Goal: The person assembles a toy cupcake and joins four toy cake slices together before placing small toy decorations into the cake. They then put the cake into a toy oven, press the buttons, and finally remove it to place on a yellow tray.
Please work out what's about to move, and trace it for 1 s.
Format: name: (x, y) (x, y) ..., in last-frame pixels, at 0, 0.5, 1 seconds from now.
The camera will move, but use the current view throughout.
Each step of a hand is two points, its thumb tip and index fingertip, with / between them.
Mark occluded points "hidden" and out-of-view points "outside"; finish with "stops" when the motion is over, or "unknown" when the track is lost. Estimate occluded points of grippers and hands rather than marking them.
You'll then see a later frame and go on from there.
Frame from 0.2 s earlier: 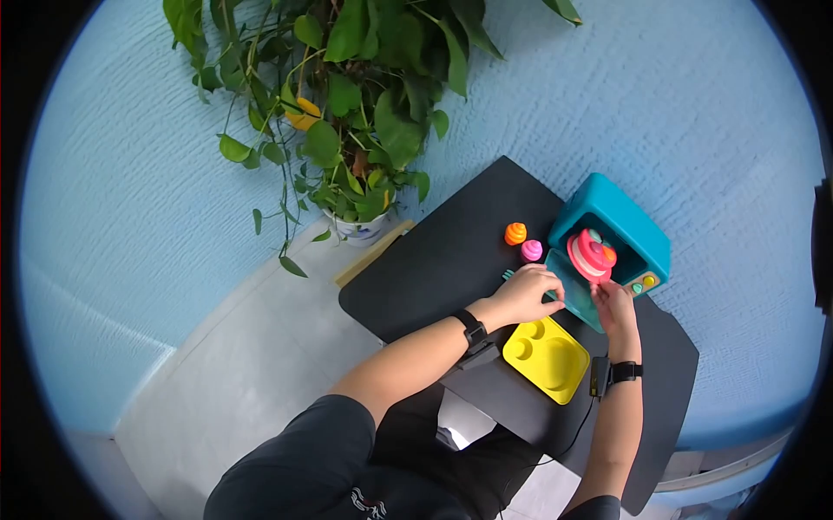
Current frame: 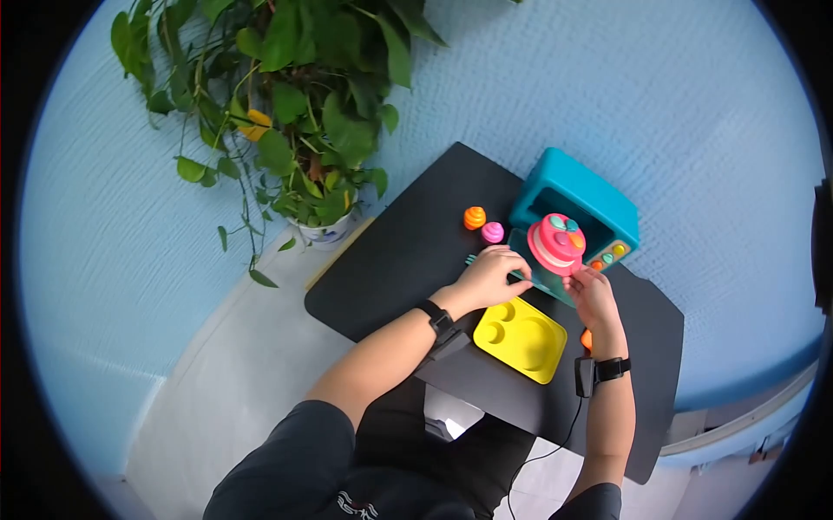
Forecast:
pink toy cake with decorations: (556, 244) (556, 321) (540, 353)
right hand: (577, 267)/(569, 266) (582, 341)/(571, 337) (565, 372)/(555, 367)

